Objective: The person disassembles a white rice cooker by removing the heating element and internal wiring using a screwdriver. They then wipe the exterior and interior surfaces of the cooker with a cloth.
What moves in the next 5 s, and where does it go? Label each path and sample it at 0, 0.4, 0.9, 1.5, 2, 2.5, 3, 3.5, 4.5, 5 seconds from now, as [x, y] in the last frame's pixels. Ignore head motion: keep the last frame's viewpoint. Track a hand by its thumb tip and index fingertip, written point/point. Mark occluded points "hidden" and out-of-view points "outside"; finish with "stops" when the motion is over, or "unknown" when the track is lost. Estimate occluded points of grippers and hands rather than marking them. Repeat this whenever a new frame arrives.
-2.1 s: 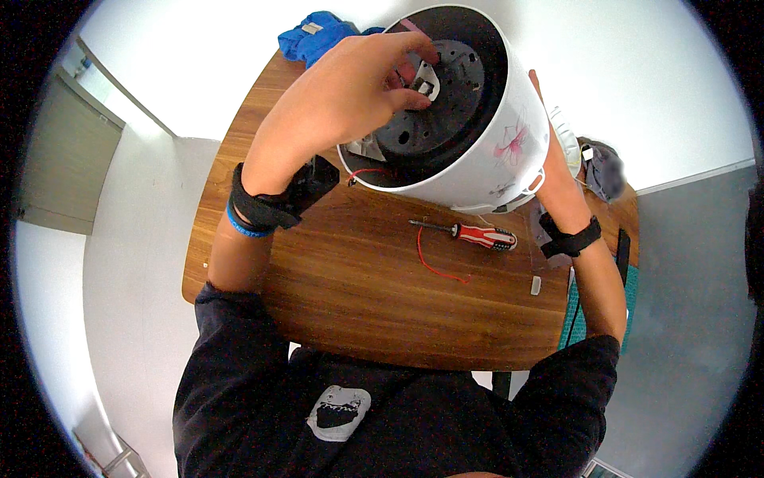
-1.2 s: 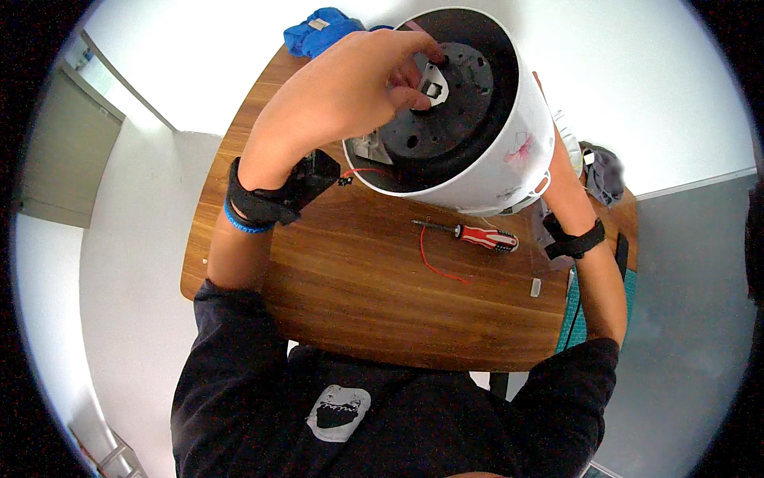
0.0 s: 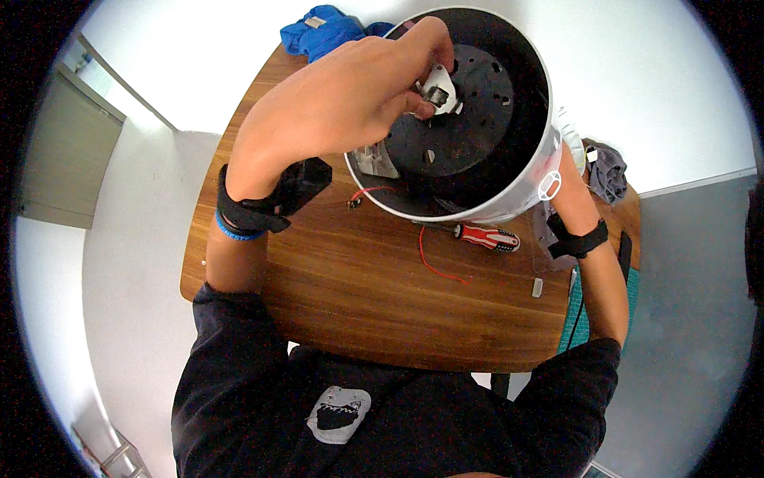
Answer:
white floral rice cooker: [460, 117] [457, 116] [461, 116] [454, 122] [448, 125] [456, 127] [468, 136] [474, 130] stops
round metal heating plate with lever bracket: [439, 93] [439, 92] [413, 98] [415, 110] [415, 114] [420, 113] [432, 114] [431, 98] [425, 103] [432, 114]
left hand: [419, 92]/[438, 61] [411, 90]/[462, 68] [418, 116]/[422, 65] [399, 122]/[417, 85] [401, 135]/[410, 94] [403, 134]/[405, 98] [413, 128]/[428, 93] [413, 113]/[432, 81] [409, 118]/[414, 96] [422, 130]/[420, 109]
right hand: [512, 149]/[511, 117] [516, 152]/[514, 121] [519, 156]/[519, 126] [509, 163]/[507, 125] [502, 169]/[500, 116] [495, 172]/[493, 112] [506, 184]/[503, 123] [533, 160]/[525, 111] [571, 102]/[551, 98] [561, 116]/[532, 116]

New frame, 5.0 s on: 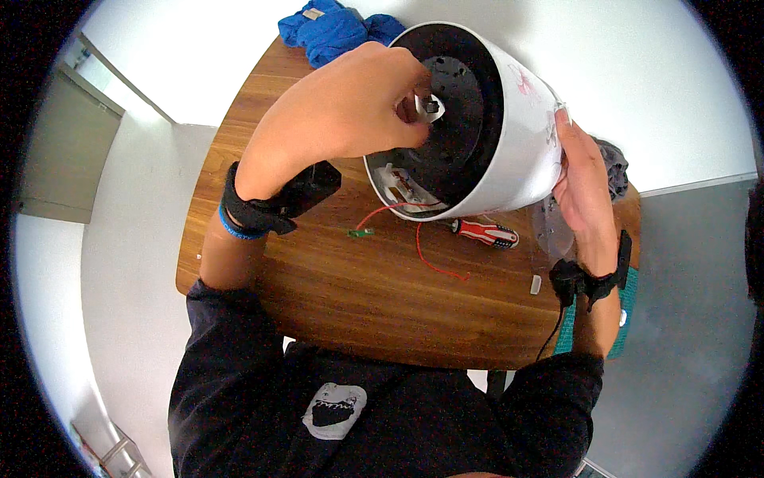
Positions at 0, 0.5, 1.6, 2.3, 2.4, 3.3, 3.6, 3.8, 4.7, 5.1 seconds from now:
white floral rice cooker: [468, 122] [469, 103] [482, 95] [480, 99] [480, 99] [468, 91] [435, 79] [426, 73] [437, 69] [436, 70]
round metal heating plate with lever bracket: [430, 108] [425, 85] [437, 89] [436, 97] [435, 98] [454, 108] [460, 112] [464, 114] [456, 127] [485, 141]
left hand: [419, 124]/[417, 102] [413, 104]/[417, 76] [411, 115]/[417, 88] [411, 112]/[443, 80] [407, 113]/[441, 80] [400, 109]/[407, 91] [419, 49]/[412, 4] [444, 121]/[490, 55] [431, 141]/[491, 65] [435, 135]/[494, 64]
right hand: [563, 112]/[532, 111] [569, 111]/[544, 99] [550, 108]/[535, 97] [552, 109]/[540, 96] [551, 109]/[539, 95] [525, 109]/[522, 90] [501, 114]/[493, 77] [487, 129]/[473, 94] [472, 140]/[471, 128] [503, 132]/[504, 120]

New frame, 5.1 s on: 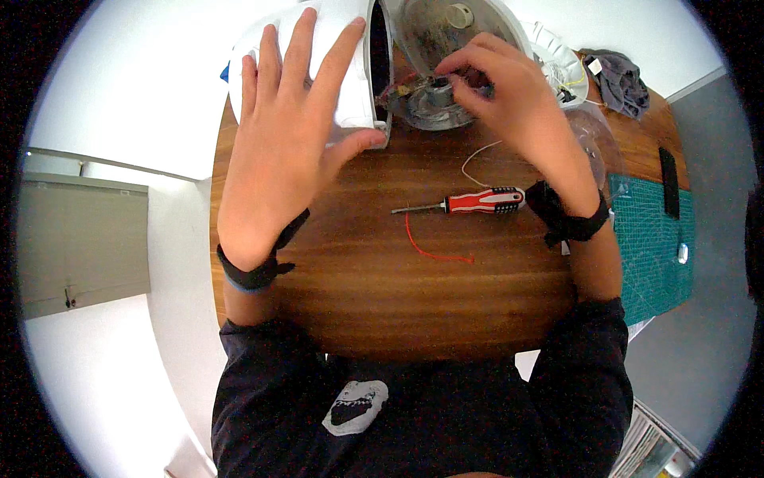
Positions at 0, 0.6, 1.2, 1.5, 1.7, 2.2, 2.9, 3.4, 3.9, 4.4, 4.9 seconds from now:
white floral rice cooker: [316, 66] [306, 53] stops
round metal heating plate with lever bracket: [437, 102] [456, 130] [427, 151] [423, 150] [422, 150] [421, 150] [418, 151] [421, 156] [405, 167] [382, 164] [343, 167]
left hand: [368, 123]/[370, 23] [347, 86]/[330, 7] [390, 130]/[425, 94] [370, 152]/[400, 107] [354, 146]/[385, 105] [358, 138]/[382, 112] [412, 130]/[404, 112] [420, 149]/[435, 123] [380, 176]/[406, 133] [363, 184]/[375, 139] [324, 185]/[339, 139]
right hand: [452, 83]/[447, 69] [466, 98]/[459, 89] [458, 135]/[449, 123] [467, 148]/[453, 127] [469, 147]/[452, 123] [470, 152]/[448, 123] [459, 164]/[436, 112] [454, 159]/[433, 116] [435, 164]/[416, 134] [468, 199]/[454, 156] [484, 224]/[474, 190]

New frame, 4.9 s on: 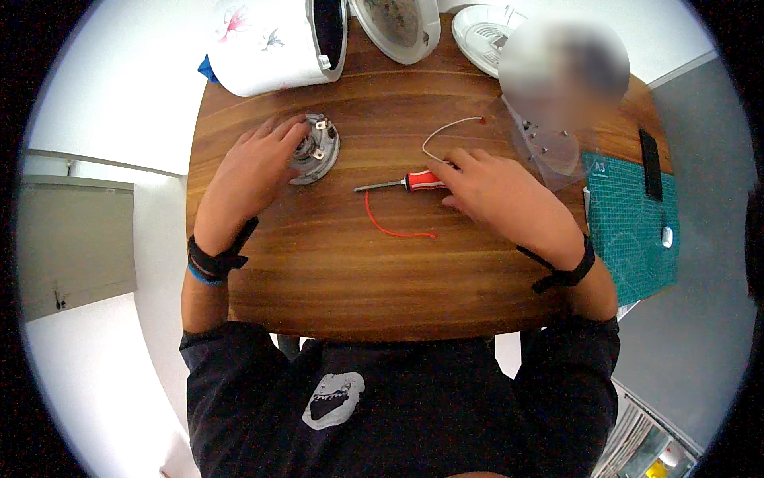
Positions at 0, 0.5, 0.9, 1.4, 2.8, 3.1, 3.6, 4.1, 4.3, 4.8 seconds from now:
white floral rice cooker: [275, 42] [275, 42] [275, 42] [275, 42] [301, 30] [302, 32] [314, 21] stops
left hand: [292, 167]/[306, 122] [409, 211]/[442, 167] [404, 185]/[441, 143] [324, 83]/[343, 4] [341, 65]/outside [325, 65]/outside [319, 68]/[299, 1] [336, 68]/outside [341, 62]/outside [346, 67]/[304, 2]
right hand: [450, 201]/[439, 167] [489, 174]/[473, 138] [548, 164]/[530, 141] [429, 100]/[435, 21] [378, 117]/[353, 33] [379, 123]/[344, 46] [368, 129]/[335, 54] [380, 123]/[346, 47] [377, 124]/[347, 48] [381, 133]/[359, 52]

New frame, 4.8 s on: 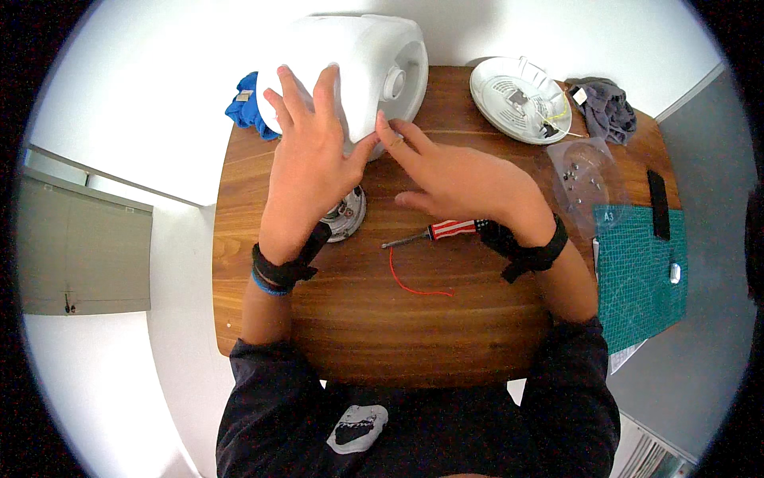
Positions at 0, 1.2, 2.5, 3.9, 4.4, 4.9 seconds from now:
white floral rice cooker: [344, 81] [354, 81] [396, 65] [396, 65] [375, 79] [375, 86]
gray cloth: [604, 109] [604, 109] [604, 104] [445, 30] [404, 46] [403, 52]
left hand: [371, 132]/[331, 65] [379, 137]/[342, 70] [409, 194]/[411, 114] [381, 149]/[370, 71] [360, 116]/[303, 74] [347, 118]/[330, 100]
right hand: [403, 198]/[383, 118] [410, 203]/[398, 123] [580, 128]/[577, 103] [437, 51]/outside [432, 94]/[408, 31] [418, 115]/[385, 70]

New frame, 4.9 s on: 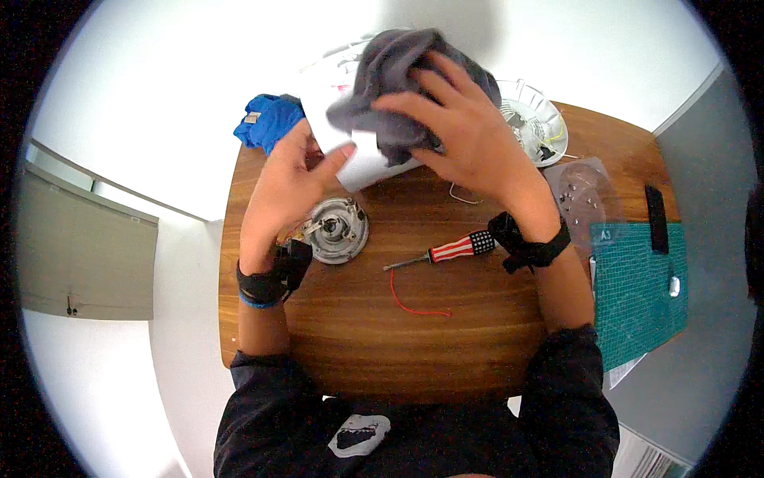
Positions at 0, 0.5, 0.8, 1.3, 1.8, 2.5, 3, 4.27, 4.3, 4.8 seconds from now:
white floral rice cooker: [376, 114] [375, 118] [368, 120] [398, 136] [399, 137] [397, 139] [396, 140] [398, 150] stops
gray cloth: [400, 90] [428, 93] [404, 94] [442, 92] [467, 106] [445, 146] [424, 150] [481, 171] [479, 169] [460, 191]
left hand: [349, 146]/[333, 128] [350, 154]/[343, 145] [341, 151]/[345, 147] [378, 203]/[380, 174] [372, 155]/[374, 137] [371, 174]/[369, 160] [370, 180]/[369, 163] [360, 218]/[359, 198] stops
right hand: [417, 143]/[384, 100] [447, 125]/[429, 69] [426, 145]/[388, 103] [442, 106]/[442, 62] [504, 123]/[477, 101] [471, 166]/[441, 112] [442, 160]/[428, 114] [475, 180]/[469, 128] [475, 174]/[467, 120] [457, 202]/[448, 168]

